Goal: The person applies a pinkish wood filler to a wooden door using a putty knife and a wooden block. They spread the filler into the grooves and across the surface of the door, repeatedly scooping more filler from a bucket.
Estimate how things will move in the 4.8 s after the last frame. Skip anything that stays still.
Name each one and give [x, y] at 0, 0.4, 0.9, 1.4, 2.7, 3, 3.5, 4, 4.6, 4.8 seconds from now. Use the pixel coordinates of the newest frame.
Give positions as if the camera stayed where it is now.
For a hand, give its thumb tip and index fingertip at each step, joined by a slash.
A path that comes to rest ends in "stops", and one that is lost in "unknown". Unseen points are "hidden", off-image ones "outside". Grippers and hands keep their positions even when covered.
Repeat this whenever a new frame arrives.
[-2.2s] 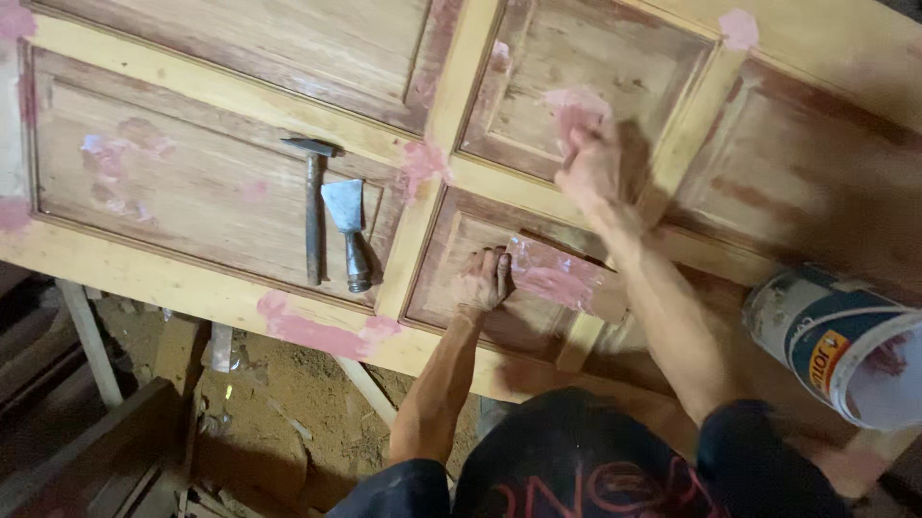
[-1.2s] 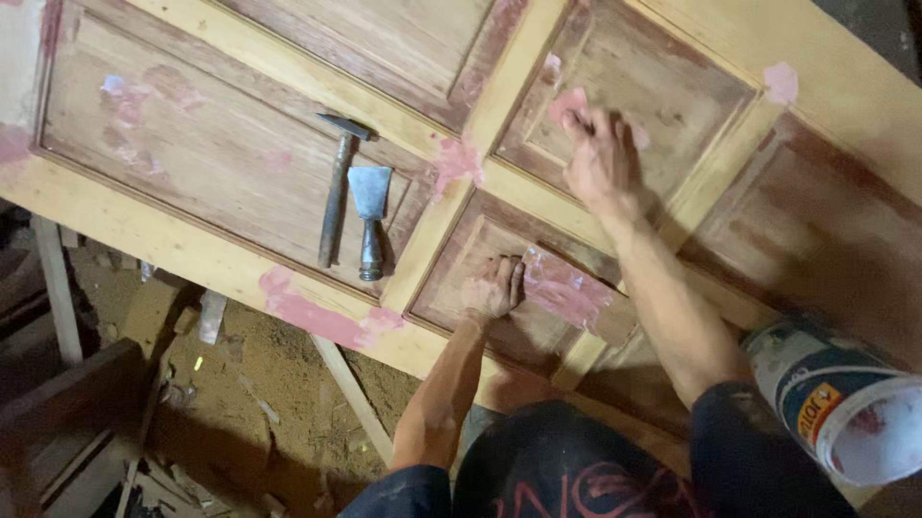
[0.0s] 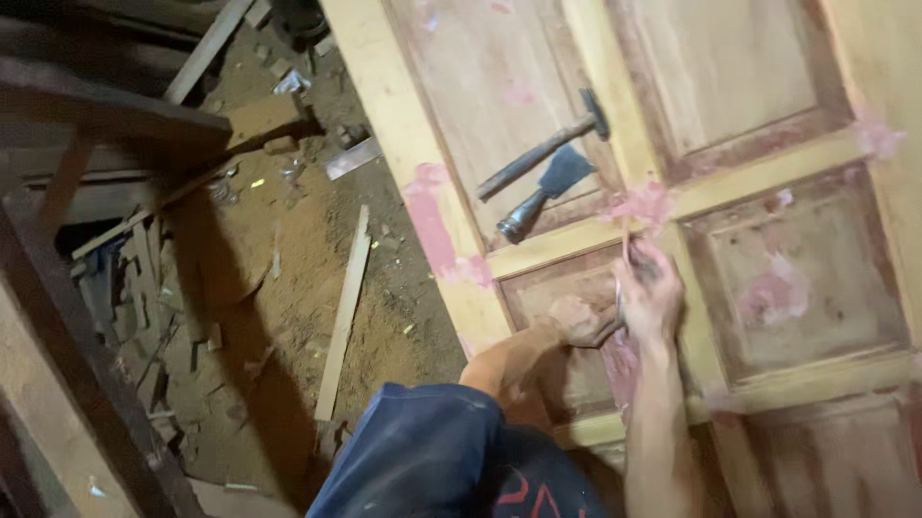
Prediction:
putty knife with pink-coated blade: [624, 270] [649, 413] [661, 420] [615, 328] [541, 107] [585, 112] [655, 111] [615, 154] [532, 318] [527, 399]
flat wooden board smeared with pink filler: [624, 367] [640, 366] [647, 372] [532, 117] [529, 41] [527, 41] [546, 5] outside [480, 198] [488, 271]
left hand: [613, 327]/[614, 317] [628, 316]/[620, 309] [631, 311]/[626, 308] [448, 127]/[457, 135] [471, 91]/[462, 96] [471, 87]/[462, 91] [486, 58]/[477, 65] [495, 32]/[489, 37] [436, 237]/[435, 239] [431, 316]/[424, 301]
right hand: [620, 262]/[637, 244] [655, 407]/[665, 398] [669, 414]/[680, 404] [619, 306]/[628, 293] [540, 92]/[540, 95] [583, 92]/[586, 92] [640, 97]/[650, 93] [604, 122]/[631, 117] [528, 300]/[542, 295] [527, 380]/[538, 373]

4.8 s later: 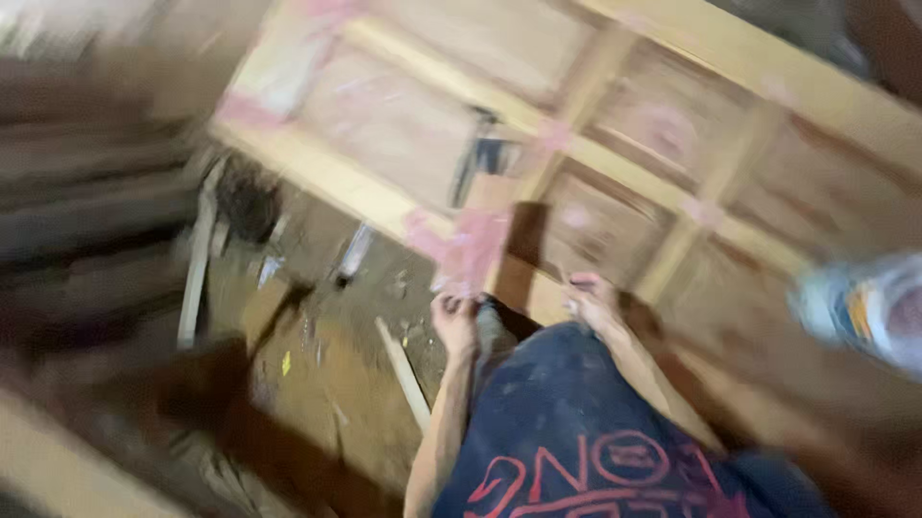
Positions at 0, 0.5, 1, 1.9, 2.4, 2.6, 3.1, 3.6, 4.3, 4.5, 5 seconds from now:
putty knife with pink-coated blade: [573, 295] [654, 419] [641, 451] outside outside [872, 511] [912, 494] outside outside outside outside
flat wooden board smeared with pink filler: [478, 235] [579, 307] [612, 357] [739, 434] [716, 429] [737, 433] [809, 427] [838, 397] [680, 387] [696, 389] [845, 461]
white and teal plastic bucket: [862, 309] [862, 309] [862, 309] [862, 309] [862, 309] [862, 309] [862, 309] [862, 309] outside outside outside
left hand: [468, 295]/[455, 290] [539, 355]/[549, 336] [568, 383]/[579, 371] [698, 477]/[709, 474] [695, 487]/[693, 471] [718, 484]/[718, 470] [792, 475]/[789, 458] [801, 425]/[803, 415] [658, 447]/[656, 435] [680, 451]/[678, 434] outside/[835, 515]
right hand: [562, 282]/[565, 274] [659, 409]/[661, 407] [652, 444]/[652, 445] outside [884, 517]/[896, 509] [876, 501]/[874, 498] [912, 488]/[909, 480] outside/[917, 445] outside outside outside

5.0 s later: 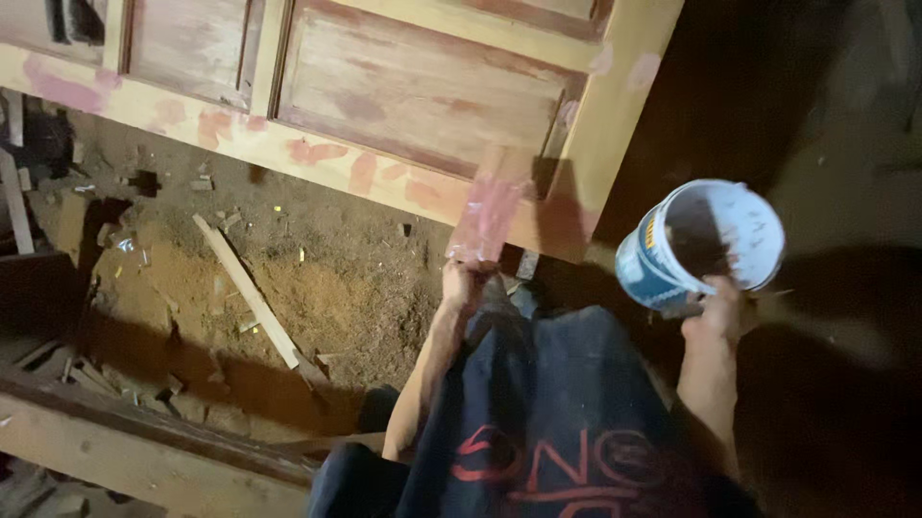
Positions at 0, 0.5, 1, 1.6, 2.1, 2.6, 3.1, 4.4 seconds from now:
putty knife with pink-coated blade: [725, 301] [721, 244] outside [651, 120] [630, 132] [668, 174] [659, 186] [520, 74]
flat wooden board smeared with pink filler: [491, 204] [505, 182] [460, 124] stops
white and teal plastic bucket: [700, 245] [691, 188] outside hidden hidden hidden hidden outside
left hand: [487, 265]/[487, 255] [508, 238]/[501, 219] [486, 173]/[461, 159] [528, 193]/[519, 176] [550, 164]/[543, 154] [547, 150]/[538, 138] [543, 162]/[530, 139] [568, 165]/[559, 145]
right hand: [711, 275]/[727, 273] [704, 211]/[707, 204] outside [640, 134]/[651, 98] [626, 137]/[614, 110] [659, 180]/[660, 167] [628, 172]/[650, 187] [506, 90]/[509, 55]

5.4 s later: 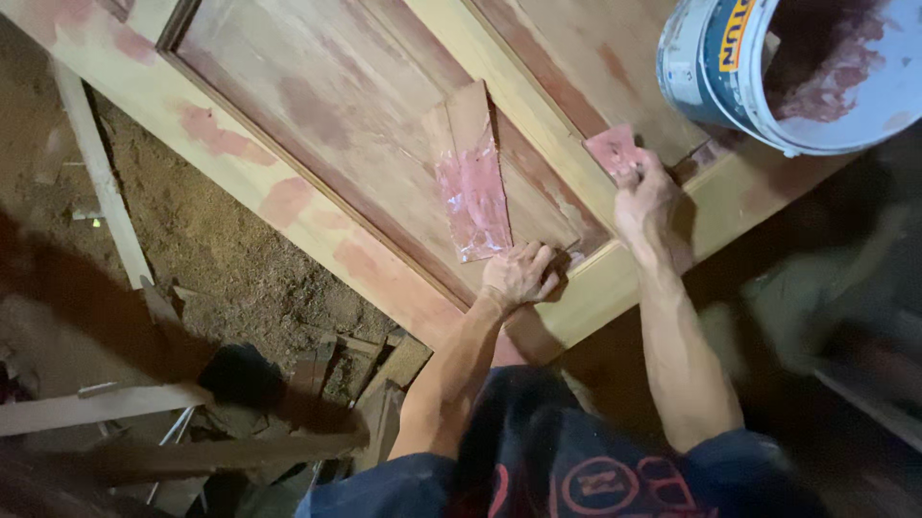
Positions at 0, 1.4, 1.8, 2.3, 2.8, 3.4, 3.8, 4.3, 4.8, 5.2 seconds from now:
putty knife with pink-coated blade: [625, 170] [571, 197] [567, 176] [566, 191] [628, 180] [606, 160] [578, 171] [562, 188] [555, 182] [561, 203]
left hand: [554, 273]/[544, 258] [555, 277]/[546, 263] [556, 277]/[547, 262] [552, 275]/[545, 260] [552, 279]/[545, 261] [553, 273]/[542, 259] [554, 256]/[544, 237] [552, 283]/[544, 271] stops
right hand: [622, 172]/[632, 161] [560, 213]/[561, 181] [559, 186]/[557, 158] [554, 210]/[557, 177] [624, 181]/[624, 171] [605, 155]/[601, 152] [570, 171]/[572, 156] [559, 201]/[561, 174] [539, 196]/[551, 172] [549, 194]/[560, 167]

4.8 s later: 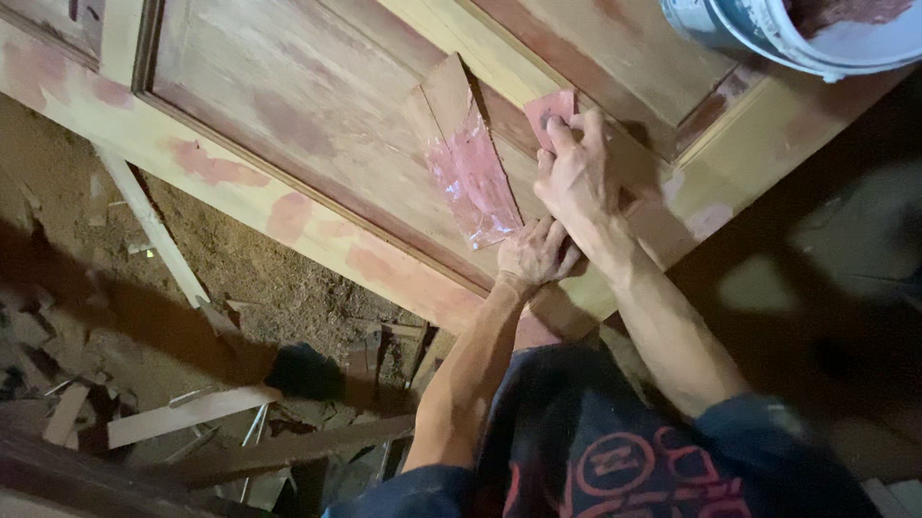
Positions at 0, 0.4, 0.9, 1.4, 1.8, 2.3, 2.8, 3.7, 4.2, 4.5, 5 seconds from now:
putty knife with pink-coated blade: [559, 138] [570, 160] [597, 108] [627, 111] [617, 101] [623, 96] [623, 93] [597, 121] [652, 166] [544, 110] [544, 110]
left hand: [578, 244]/[568, 222] [574, 244]/[566, 229] [576, 238]/[560, 227] [576, 237]/[561, 226] [576, 236]/[563, 226] [576, 237]/[562, 225] [576, 233]/[562, 222] [579, 200]/[572, 187] [565, 176]/[543, 162] [535, 249]/[524, 231] [538, 261]/[500, 233]
right hand: [543, 157]/[553, 128] [555, 152]/[563, 120] [591, 130]/[591, 94] [622, 103]/[616, 92] [604, 96]/[609, 91] [614, 92]/[615, 88] [611, 85]/[625, 80] [576, 142]/[559, 99] [604, 201]/[624, 155] [656, 217]/[679, 193] [765, 287]/[789, 259]

